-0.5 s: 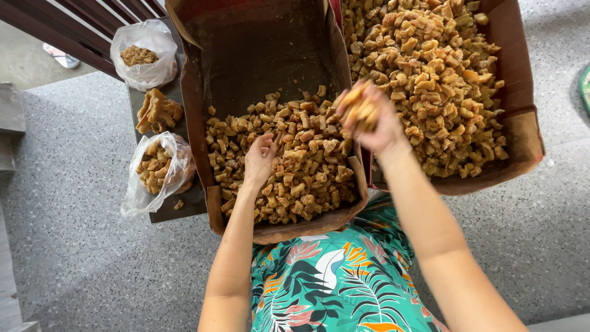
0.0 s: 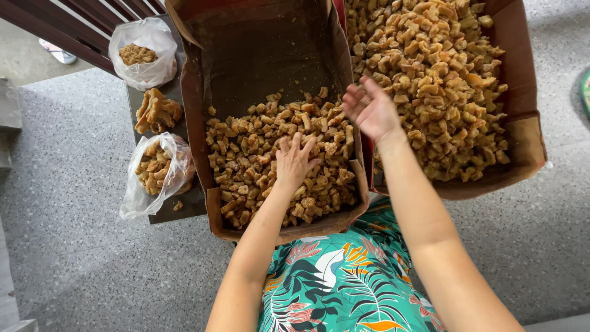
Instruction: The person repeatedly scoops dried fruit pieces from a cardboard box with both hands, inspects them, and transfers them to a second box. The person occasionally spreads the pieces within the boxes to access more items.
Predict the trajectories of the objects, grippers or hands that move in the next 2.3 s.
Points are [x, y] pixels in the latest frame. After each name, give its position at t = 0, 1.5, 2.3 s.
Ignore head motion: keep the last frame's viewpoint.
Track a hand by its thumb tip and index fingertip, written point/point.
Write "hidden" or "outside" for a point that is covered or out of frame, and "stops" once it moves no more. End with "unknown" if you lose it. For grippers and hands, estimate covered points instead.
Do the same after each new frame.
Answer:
handful of dried fruit pieces: hidden [298, 155] [374, 111]
left hand: [318, 161]/[314, 138] [292, 144]/[300, 138] [272, 125]/[285, 116]
right hand: [368, 81]/[362, 81] [308, 143]/[298, 144] [389, 94]/[378, 87]

